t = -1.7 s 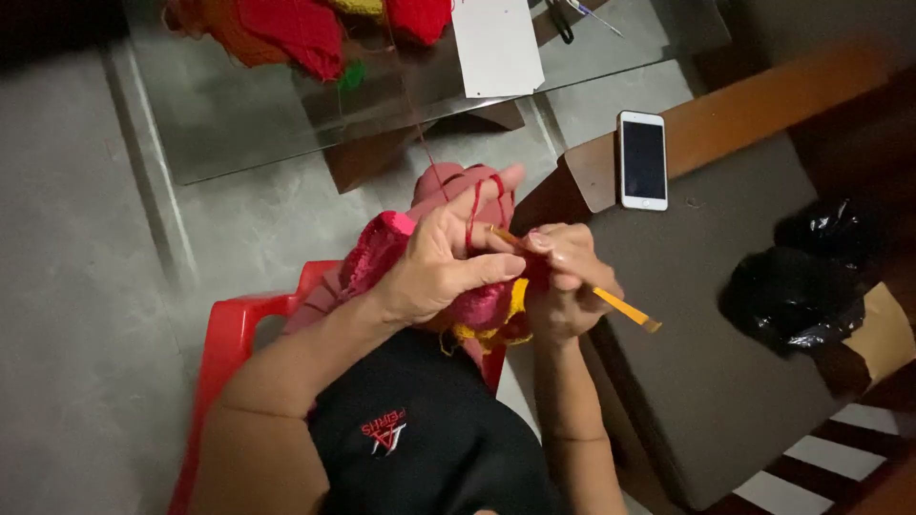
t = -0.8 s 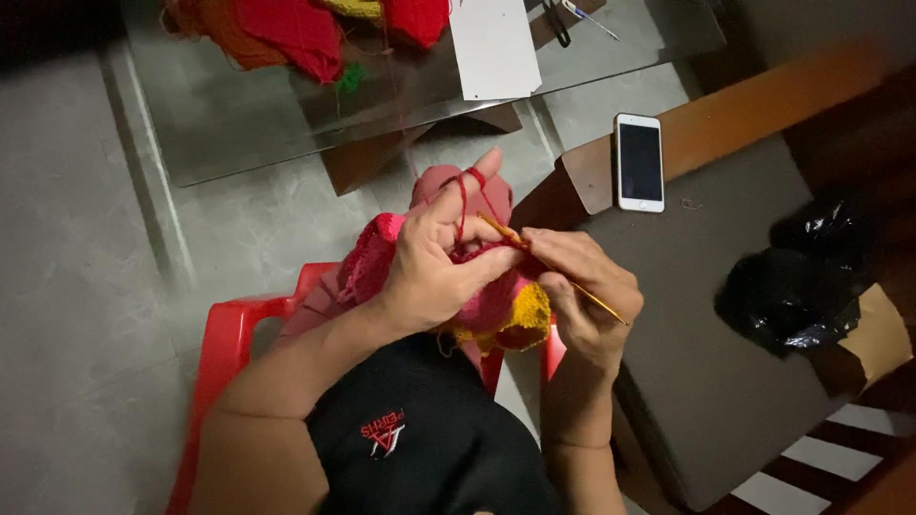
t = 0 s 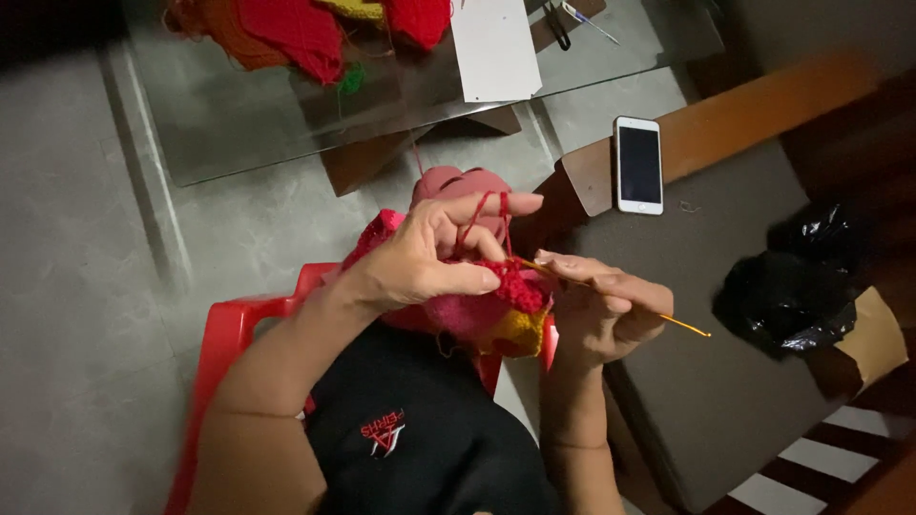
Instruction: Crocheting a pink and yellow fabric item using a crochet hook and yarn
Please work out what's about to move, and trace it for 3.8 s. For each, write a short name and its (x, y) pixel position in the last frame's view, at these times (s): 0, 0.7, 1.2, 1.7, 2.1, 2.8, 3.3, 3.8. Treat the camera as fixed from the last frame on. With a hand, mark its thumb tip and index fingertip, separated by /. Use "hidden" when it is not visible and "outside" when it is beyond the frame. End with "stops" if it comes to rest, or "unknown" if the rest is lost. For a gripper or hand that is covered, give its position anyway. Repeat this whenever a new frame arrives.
gold crochet hook: (613, 296) (584, 304) (606, 309) (623, 295) (590, 267) (564, 261) (605, 289) (620, 283)
pink and yellow crochet piece: (469, 303) (472, 306) (470, 306) (470, 306) (483, 305) (428, 271) (474, 299) (475, 299)
left hand: (503, 285)/(536, 199) (542, 294)/(556, 196) (499, 276)/(533, 200) (513, 278)/(544, 214) (549, 269)/(533, 155) (547, 264)/(536, 171) (532, 271)/(536, 181) (518, 260)/(532, 199)
right hand: (628, 308)/(605, 287) (581, 324)/(564, 300) (616, 323)/(597, 302) (646, 307)/(622, 291) (586, 271)/(572, 251) (535, 279)/(559, 268) (625, 308)/(602, 278) (647, 301)/(627, 280)

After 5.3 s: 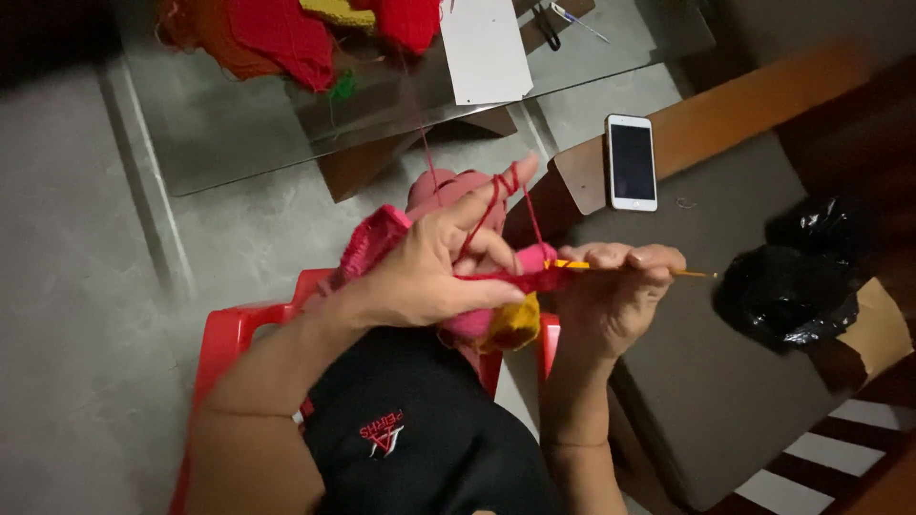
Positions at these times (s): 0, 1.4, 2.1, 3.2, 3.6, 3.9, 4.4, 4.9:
gold crochet hook: (630, 269) (612, 262) (543, 295) (561, 261) (579, 269) (619, 283) (592, 272) (577, 278)
left hand: (522, 300)/(530, 163) (511, 293)/(513, 155) (503, 250)/(483, 137) (519, 254)/(490, 160) (525, 261)/(507, 153) (511, 261)/(520, 170) (534, 258)/(522, 155) (530, 272)/(530, 168)
right hand: (650, 278)/(634, 261) (635, 262)/(604, 255) (502, 282)/(516, 266) (528, 253)/(531, 235) (591, 284)/(564, 257) (633, 292)/(603, 274) (607, 282)/(584, 262) (577, 303)/(557, 268)

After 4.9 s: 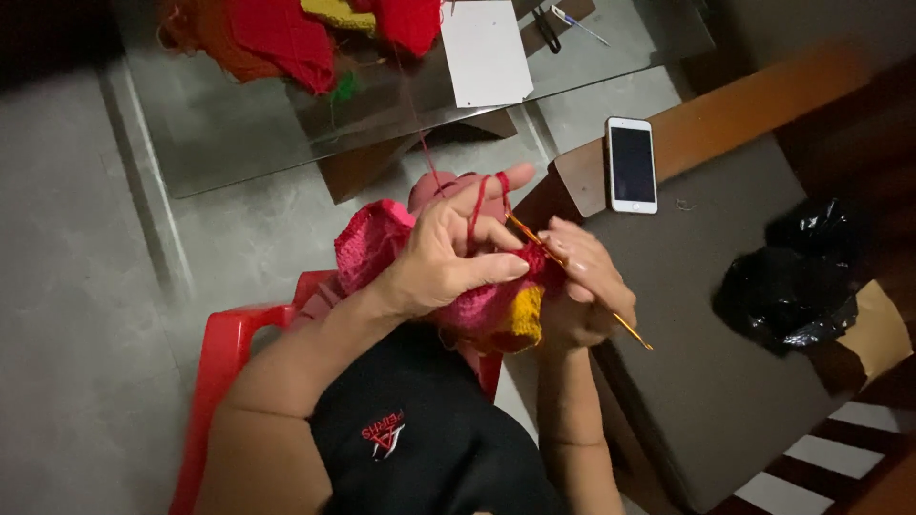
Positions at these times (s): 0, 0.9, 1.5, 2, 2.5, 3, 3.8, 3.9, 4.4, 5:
gold crochet hook: (578, 280) (583, 274) (598, 257) (616, 269) (609, 279) (551, 273) (597, 259) (606, 261) (602, 269) (578, 282)
pink and yellow crochet piece: (472, 303) (484, 309) (477, 293) (471, 302) (468, 307) (476, 302) (478, 302) (476, 303) (483, 279) (481, 309)
left hand: (531, 275)/(531, 172) (533, 278)/(534, 181) (521, 254)/(523, 183) (508, 265)/(531, 207) (507, 267)/(532, 209) (535, 272)/(534, 189) (532, 271)/(543, 231) (522, 278)/(527, 231) (538, 327)/(531, 166) (539, 280)/(512, 156)
right hand: (577, 306)/(558, 271) (578, 275)/(558, 261) (625, 270)/(599, 251) (635, 268)/(608, 268) (631, 287)/(604, 282) (539, 293)/(543, 273) (618, 261)/(587, 254) (631, 258)/(598, 256) (623, 268)/(594, 263) (575, 306)/(557, 272)

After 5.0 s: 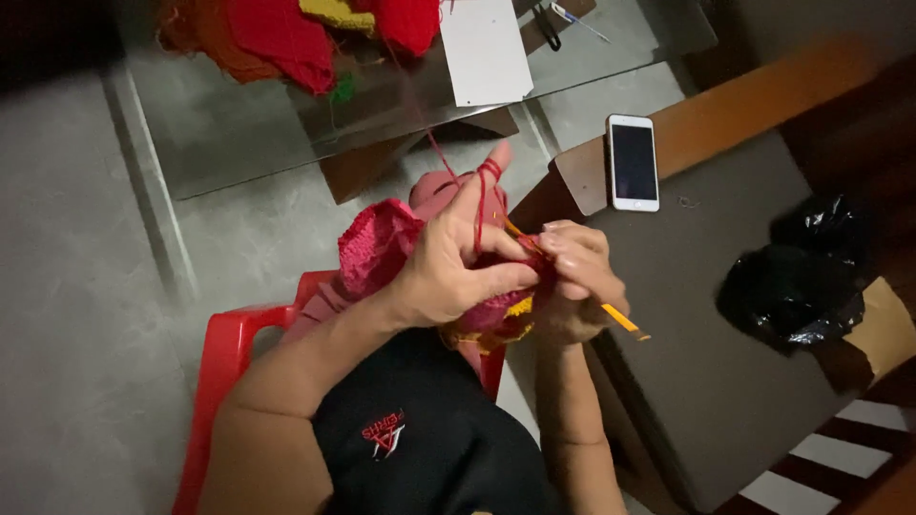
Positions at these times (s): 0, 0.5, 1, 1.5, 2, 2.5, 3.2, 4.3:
gold crochet hook: (575, 279) (629, 297) (581, 292) (586, 314) (580, 273) (579, 284) (620, 307) (604, 242)
pink and yellow crochet piece: (478, 308) (471, 304) (482, 306) (461, 293) (480, 275) (477, 297) (462, 297) (471, 299)
left hand: (536, 277)/(508, 151) (519, 264)/(527, 150) (526, 269)/(498, 138) (507, 252)/(487, 134) (541, 275)/(520, 163) (534, 255)/(515, 149) (513, 258)/(527, 172) (531, 265)/(519, 159)
right hand: (573, 304)/(555, 269) (653, 315)/(623, 292) (595, 305)/(571, 275) (587, 331)/(570, 305) (586, 294)/(569, 263) (575, 314)/(565, 272) (637, 327)/(618, 300) (637, 246)/(604, 235)

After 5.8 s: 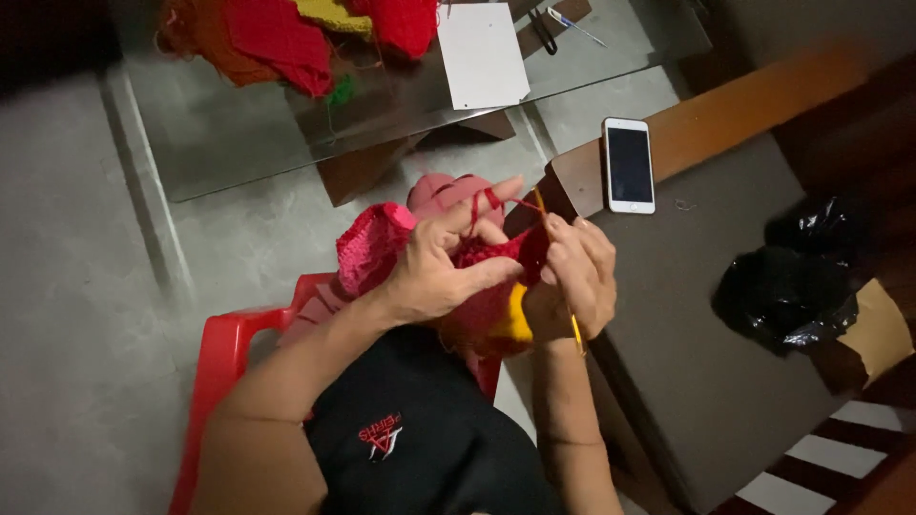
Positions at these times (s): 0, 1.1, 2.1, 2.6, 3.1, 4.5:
gold crochet hook: (560, 272) (544, 280) (567, 261) (550, 248) (606, 282) (607, 286)
left hand: (520, 267)/(518, 184) (520, 256)/(514, 175) (509, 241)/(481, 140) (524, 255)/(489, 144) (513, 258)/(502, 147) (507, 262)/(520, 176)
right hand: (536, 277)/(541, 256) (512, 273)/(531, 262) (572, 268)/(552, 253) (517, 242)/(536, 245) (624, 296)/(593, 274) (620, 301)/(596, 275)

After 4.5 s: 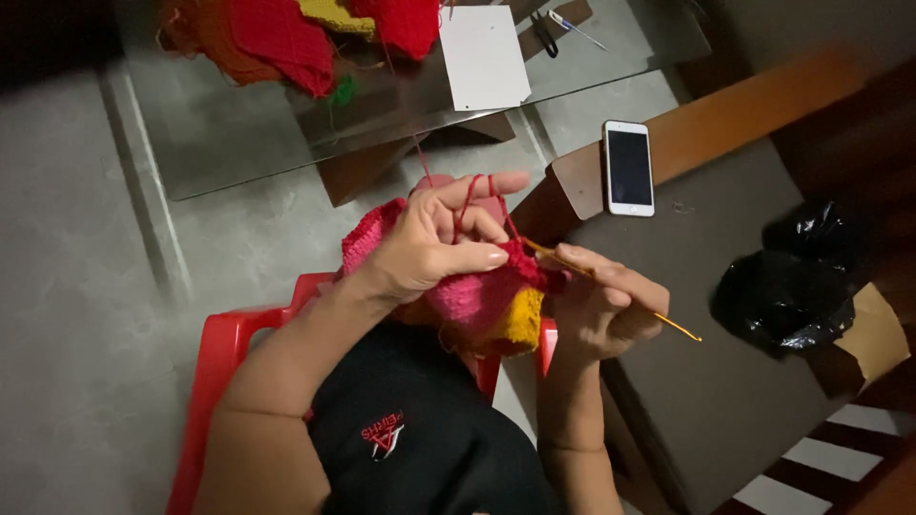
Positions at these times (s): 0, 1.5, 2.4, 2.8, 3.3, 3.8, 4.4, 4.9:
gold crochet hook: (610, 288) (594, 275) (567, 247) (563, 244) (562, 244) (570, 252) (544, 247) (574, 259)
pink and yellow crochet piece: (464, 295) (480, 300) (475, 297) (477, 297) (482, 300) (479, 294) (481, 312) (474, 293)
left hand: (511, 262)/(524, 177) (532, 261)/(509, 148) (533, 241)/(511, 143) (527, 241)/(504, 145) (523, 238)/(495, 143) (514, 223)/(468, 129) (525, 245)/(501, 155) (515, 237)/(497, 154)
right hand: (623, 302)/(599, 277) (610, 289)/(592, 267) (559, 248)/(552, 244) (560, 252)/(554, 243) (566, 257)/(557, 244) (572, 262)/(561, 248) (531, 261)/(529, 254) (581, 270)/(571, 258)

